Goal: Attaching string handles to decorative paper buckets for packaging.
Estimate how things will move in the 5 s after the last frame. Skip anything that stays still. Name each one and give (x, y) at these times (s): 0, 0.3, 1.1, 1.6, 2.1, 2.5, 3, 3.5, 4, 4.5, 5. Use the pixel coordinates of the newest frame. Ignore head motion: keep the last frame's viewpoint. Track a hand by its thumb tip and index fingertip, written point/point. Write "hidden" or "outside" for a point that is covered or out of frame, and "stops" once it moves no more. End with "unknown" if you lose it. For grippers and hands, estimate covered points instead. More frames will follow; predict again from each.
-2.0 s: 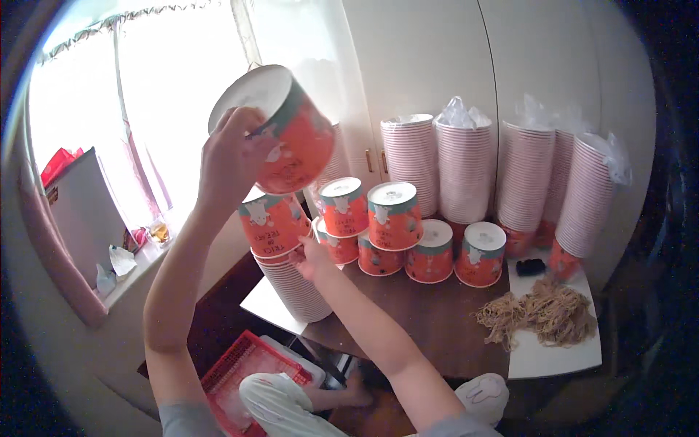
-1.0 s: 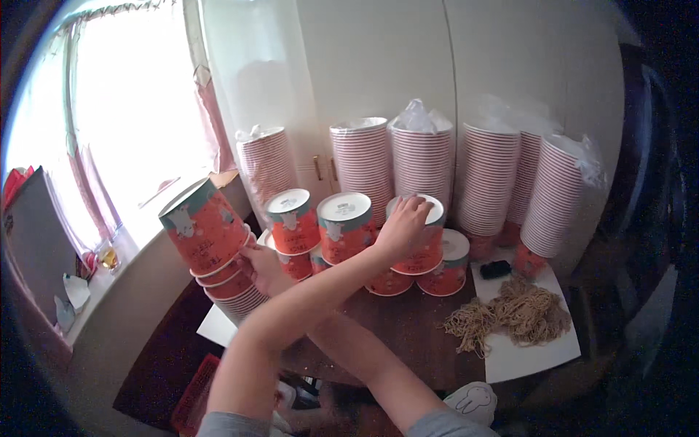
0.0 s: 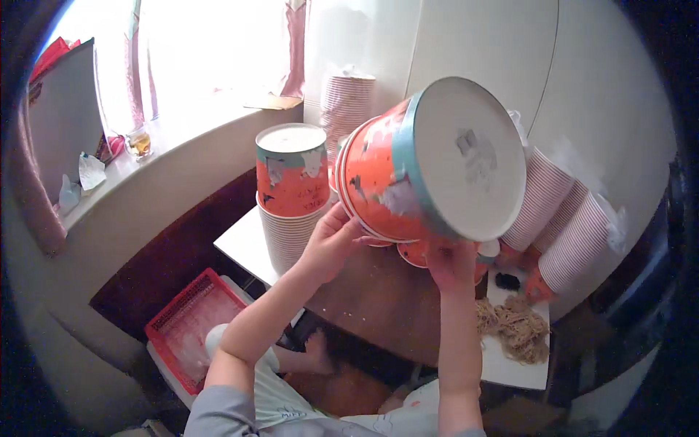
orange Halloween paper bucket: (431, 164) (419, 227) (419, 289) (449, 290) (417, 285) (414, 273) (418, 269) (426, 280) stops
orange Halloween paper bucket: (347, 186) (359, 256) (369, 294) (355, 258) (360, 255) (358, 249) (363, 256) stops
orange Halloween paper bucket: (293, 169) (293, 169) (293, 169) (293, 169) (293, 169) (293, 169) (297, 171) (297, 162) (379, 88) (419, 125) (415, 103)
orange Halloween paper bucket: hidden hidden hidden hidden hidden hidden hidden (298, 211) (361, 155) (358, 190) (410, 193)
orange Halloween paper bucket: hidden hidden hidden hidden hidden hidden hidden (300, 221) (343, 177) (362, 192) (381, 208)
left hand: (357, 215)/(367, 198) (362, 271)/(368, 260) (361, 312)/(365, 310) (329, 282)/(335, 276) (340, 283)/(330, 266) (346, 292)/(343, 270) (299, 177)/(292, 148) (288, 157)/(280, 135) (356, 92)/(355, 62) (379, 124)/(386, 98) (356, 116)/(341, 83)
right hand: (453, 215)/(450, 209) (443, 273)/(439, 267) (457, 307)/(461, 308) (479, 312)/(482, 311) (428, 299)/(429, 297) (421, 284)/(423, 280) (392, 303)/(393, 294) (358, 299)/(349, 287) (356, 299)/(354, 275) (389, 182)/(380, 170) (448, 215)/(438, 199)

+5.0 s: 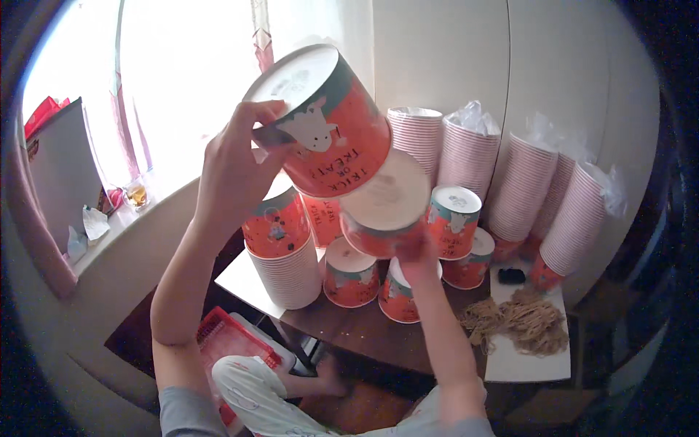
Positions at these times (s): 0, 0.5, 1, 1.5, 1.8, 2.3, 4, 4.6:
orange Halloween paper bucket: (322, 120) (353, 175) (387, 162) (425, 169) stops
orange Halloween paper bucket: (384, 205) (390, 246) (385, 246) stops
orange Halloween paper bucket: (322, 219) (322, 219) (322, 219) (322, 219) (332, 213) (339, 211) (369, 150) (369, 150)
orange Halloween paper bucket: (273, 216) (273, 216) (273, 216) (273, 216) (273, 216) (273, 216) (289, 214) (241, 152)
left hand: (291, 143)/(268, 119) (329, 187)/(313, 163) (382, 159)/(372, 139) (431, 156)/(427, 132) (333, 202)/(343, 170) (347, 196)/(359, 181) (272, 201)/(267, 186) (221, 131)/(211, 114)
right hand: (425, 220)/(414, 207) (420, 258)/(434, 251) (384, 270)/(423, 237) (386, 276)/(422, 242) (385, 271)/(421, 241) (383, 283)/(417, 247) (387, 289)/(414, 261) (393, 306)/(413, 280)

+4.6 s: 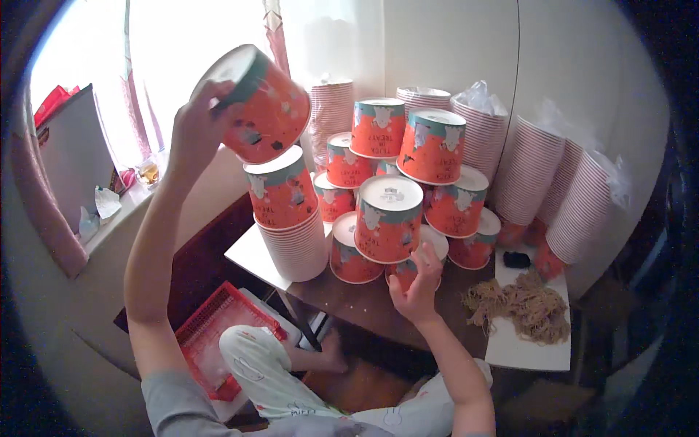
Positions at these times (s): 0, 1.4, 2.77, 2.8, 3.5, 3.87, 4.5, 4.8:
orange Halloween paper bucket: (255, 105) (379, 365) (390, 356) (391, 356) (391, 357) (391, 359) stops
left hand: (236, 104)/(227, 89) (335, 363)/(345, 352) (364, 378)/(374, 364) (363, 377)/(373, 364) (364, 370)/(371, 364) (367, 370)/(372, 363) (352, 352)/(356, 330) (365, 341)/(374, 329)
right hand: (396, 278)/(415, 251) (389, 403)/(425, 385) (376, 395)/(378, 376) (376, 395)/(378, 376) (373, 395)/(375, 375) (375, 397)/(374, 375) (415, 384)/(413, 368) (424, 345)/(418, 333)

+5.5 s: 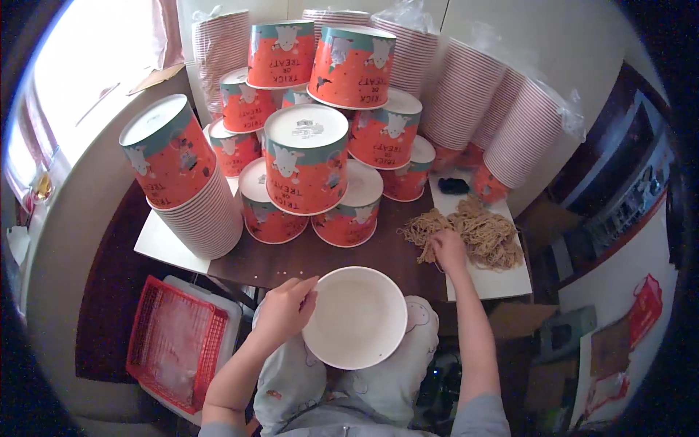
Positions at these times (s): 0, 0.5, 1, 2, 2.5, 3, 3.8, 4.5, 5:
piece of brown twine: (436, 237) (484, 170) (328, 327) (334, 329) (337, 333) (339, 307) (340, 287) stops
left hand: (313, 296)/(314, 279) (318, 287)/(315, 267) (314, 288)/(343, 297) (349, 341)/(343, 333) (351, 354)/(347, 352) (316, 320)/(312, 300) (311, 319)/(311, 301) (311, 317)/(313, 300) (309, 306)/(316, 295)
right hand: (435, 240)/(435, 235) (500, 141)/(492, 145) (347, 345)/(338, 339) (347, 340)/(343, 321) (341, 339)/(337, 330) (344, 311)/(345, 308) (329, 310)/(332, 304) stops

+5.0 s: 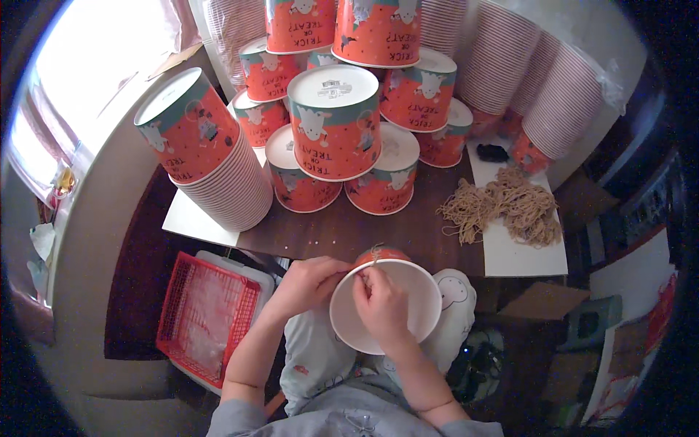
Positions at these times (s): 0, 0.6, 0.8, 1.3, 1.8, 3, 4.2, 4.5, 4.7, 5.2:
piece of brown twine: (375, 258) (350, 266) (338, 271) (316, 283) (355, 258) (347, 280) (341, 278) (339, 282) (339, 283) (341, 292)
left hand: (341, 278)/(349, 266) (334, 267)/(339, 266) (320, 265)/(322, 265) (289, 250)/(291, 253) (343, 264)/(341, 263) (334, 275)/(334, 281) (337, 281)/(332, 278) (332, 268)/(334, 273) (333, 273)/(334, 277) (344, 308)/(335, 298)
right hand: (359, 277)/(363, 276) (336, 327)/(353, 299) (348, 335)/(350, 312) (399, 304)/(397, 287) (413, 260)/(411, 251) (364, 283)/(366, 282) (347, 296)/(345, 292) (347, 300)/(348, 294) (349, 299)/(351, 295) (347, 291)/(352, 288)

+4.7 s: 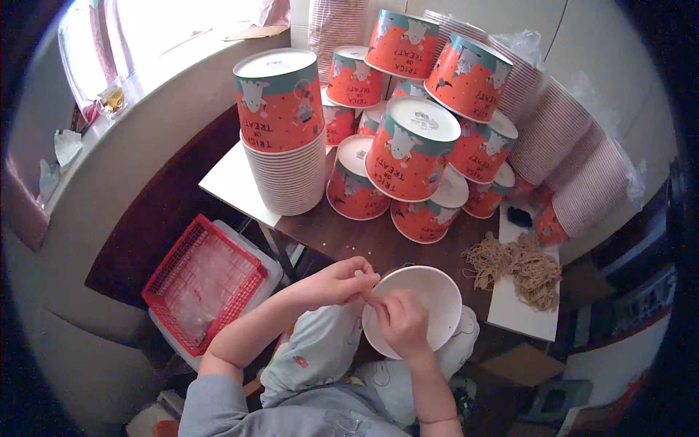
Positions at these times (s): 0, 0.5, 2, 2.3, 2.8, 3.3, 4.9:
piece of brown twine: (375, 287) (372, 296) (372, 296) (372, 297) (370, 297) (368, 309) (381, 317)
left hand: (376, 277)/(371, 281) (368, 312)/(363, 301) (364, 302)/(369, 291) (364, 307)/(368, 294) stops
right hand: (377, 305)/(381, 301) (378, 297)/(383, 296) (376, 299)/(378, 297) (377, 299)/(378, 297) (374, 302)/(377, 301) (372, 306)/(371, 305) (422, 313)/(421, 318)

